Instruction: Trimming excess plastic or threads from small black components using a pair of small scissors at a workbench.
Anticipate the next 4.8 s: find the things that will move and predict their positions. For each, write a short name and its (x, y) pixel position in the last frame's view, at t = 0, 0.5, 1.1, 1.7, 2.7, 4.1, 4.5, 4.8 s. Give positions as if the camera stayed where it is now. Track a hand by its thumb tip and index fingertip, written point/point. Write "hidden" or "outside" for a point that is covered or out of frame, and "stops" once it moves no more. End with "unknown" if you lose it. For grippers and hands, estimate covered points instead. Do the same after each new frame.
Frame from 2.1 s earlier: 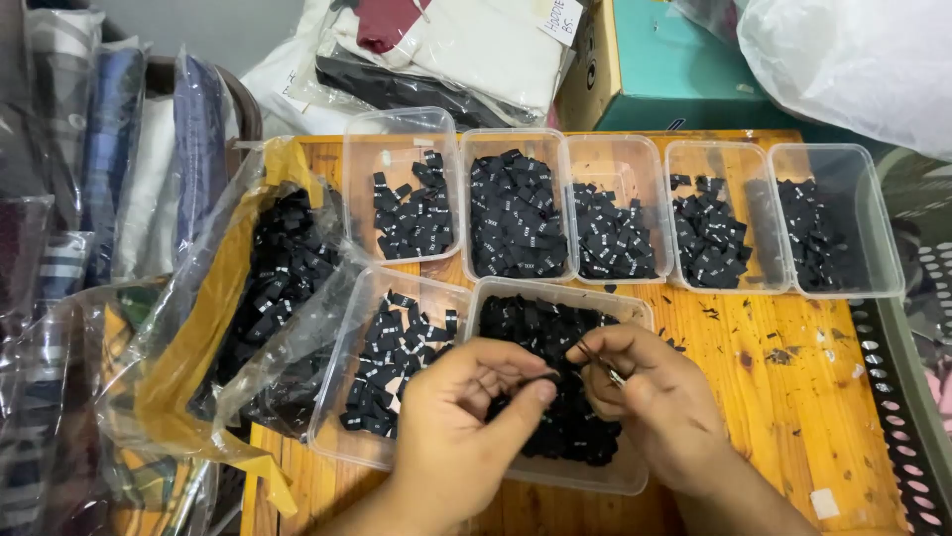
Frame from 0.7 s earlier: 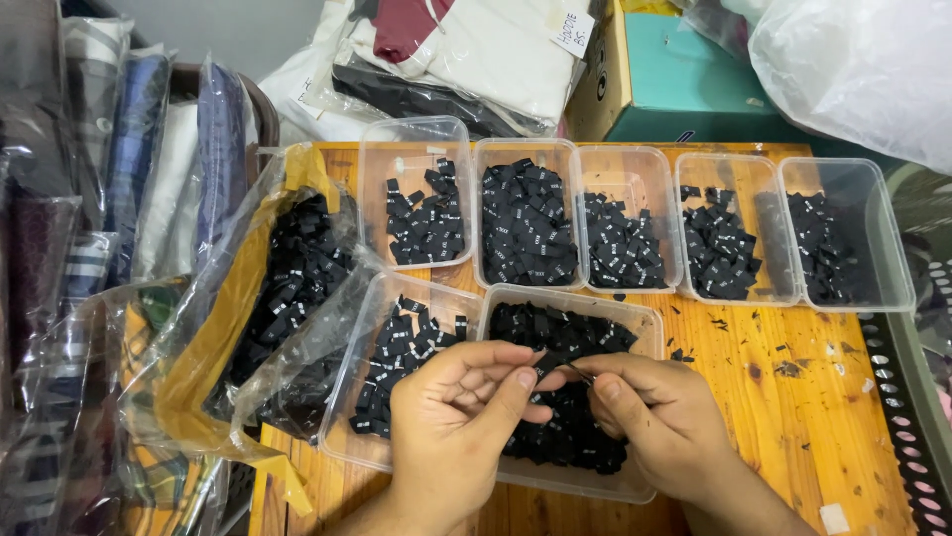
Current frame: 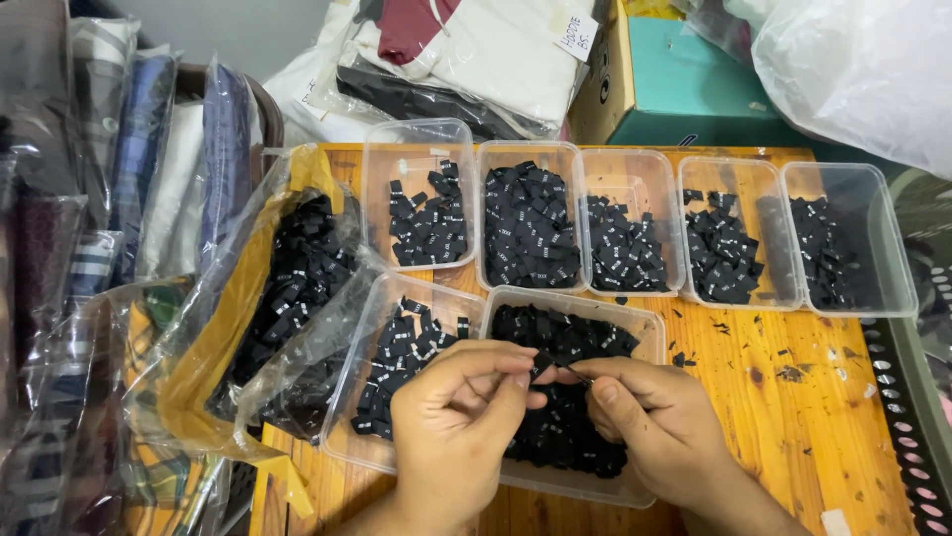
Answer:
small black and silver thread snips: (585, 377) (582, 379) (574, 381) (577, 382) (579, 395) stops
left hand: (524, 375)/(531, 370) (538, 377)/(529, 371) (530, 369)/(516, 360) (535, 377)/(512, 353) (530, 379)/(503, 358) (541, 388)/(509, 361) stops
right hand: (601, 384)/(566, 380) (598, 385)/(562, 377) (592, 390)/(558, 379) (598, 388)/(559, 380) (581, 402)/(557, 379) (582, 412)/(556, 380) stops

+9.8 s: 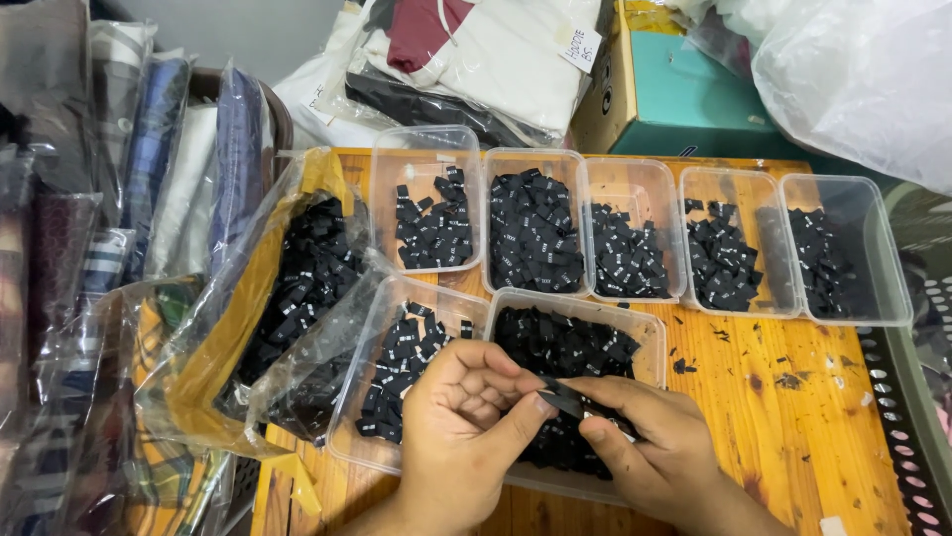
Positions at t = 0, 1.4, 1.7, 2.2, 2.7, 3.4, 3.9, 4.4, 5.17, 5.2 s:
small black and silver thread snips: (588, 408) (583, 407) (583, 407) (583, 409) (584, 410) (612, 390) (591, 401) (580, 406) stops
right hand: (584, 425)/(565, 386) (582, 426)/(560, 387) (582, 426)/(560, 387) (579, 428)/(561, 388) (579, 429)/(560, 388) (611, 401)/(591, 365) (594, 413)/(573, 384) (580, 421)/(559, 386) stops

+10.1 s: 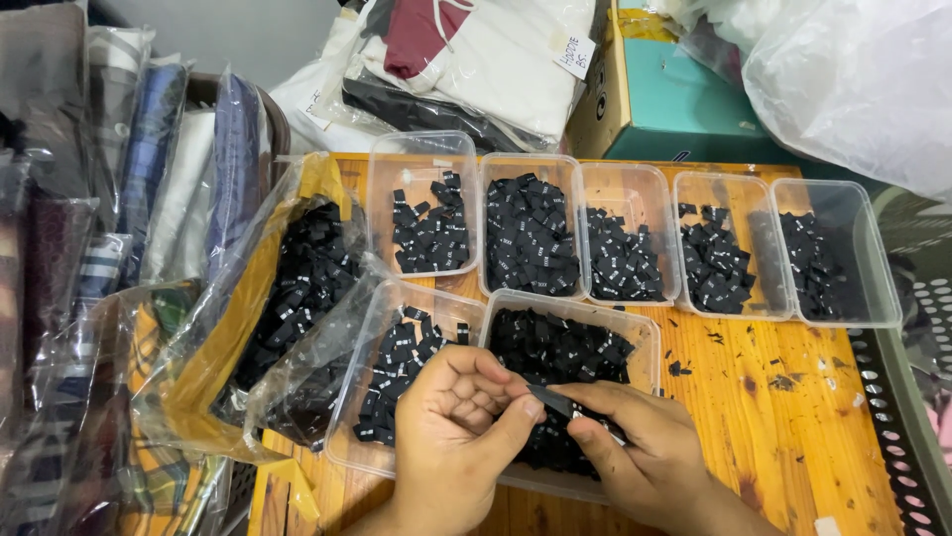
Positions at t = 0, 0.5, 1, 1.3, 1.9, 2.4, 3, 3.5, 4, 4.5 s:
small black and silver thread snips: (576, 409) (615, 388) (609, 394) (607, 392) (567, 390) (570, 406) stops
small black size tag: (535, 393) (555, 388) (563, 394) (563, 397) (534, 381) (526, 383) stops
left hand: (534, 401)/(506, 379) (548, 397)/(533, 379) (552, 407)/(536, 372) (558, 413)/(540, 380) (522, 385)/(527, 384) (519, 388)/(524, 388) (519, 388)/(525, 391) (525, 396)/(528, 399) stops
right hand: (573, 427)/(554, 395) (594, 395)/(582, 379) (584, 396)/(578, 388) (581, 393)/(576, 393) (590, 406)/(566, 389) (574, 419)/(551, 396) (570, 421)/(550, 395) (569, 424)/(550, 397) stops

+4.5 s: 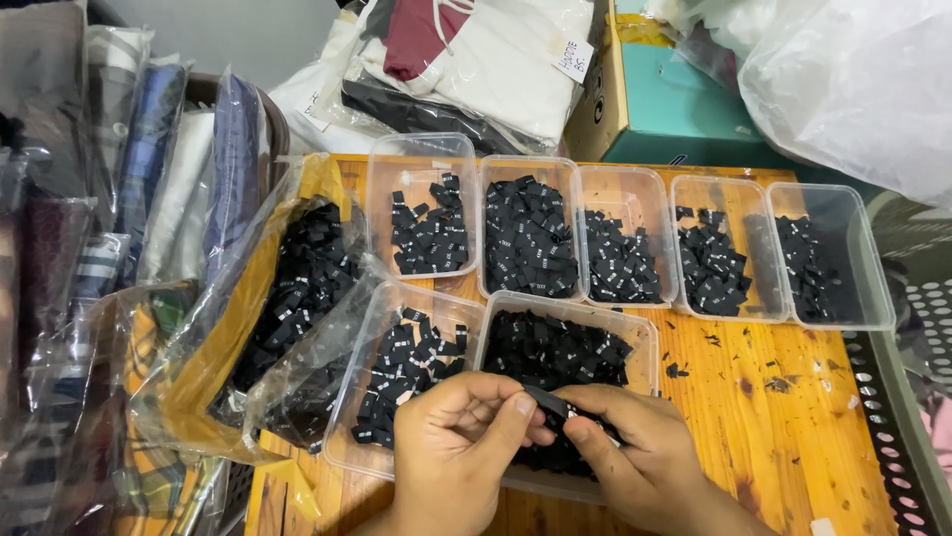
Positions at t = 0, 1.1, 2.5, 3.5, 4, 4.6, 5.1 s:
small black and silver thread snips: (573, 411) (612, 400) (717, 304) (560, 385) (585, 417) (582, 360) (615, 357)
small black size tag: (530, 390) (563, 396) hidden hidden hidden hidden hidden
left hand: (528, 399)/(528, 402) (564, 413)/(565, 377) (467, 365)/(470, 350) (425, 361)/(417, 339) (430, 358)/(422, 341) (430, 357)/(422, 340) (460, 364)/(460, 349)
right hand: (572, 424)/(554, 403) (580, 398)/(574, 401) (691, 293)/(669, 281) (559, 401)/(556, 370) (569, 441)/(579, 417) (583, 369)/(566, 333) (581, 362)/(577, 358)

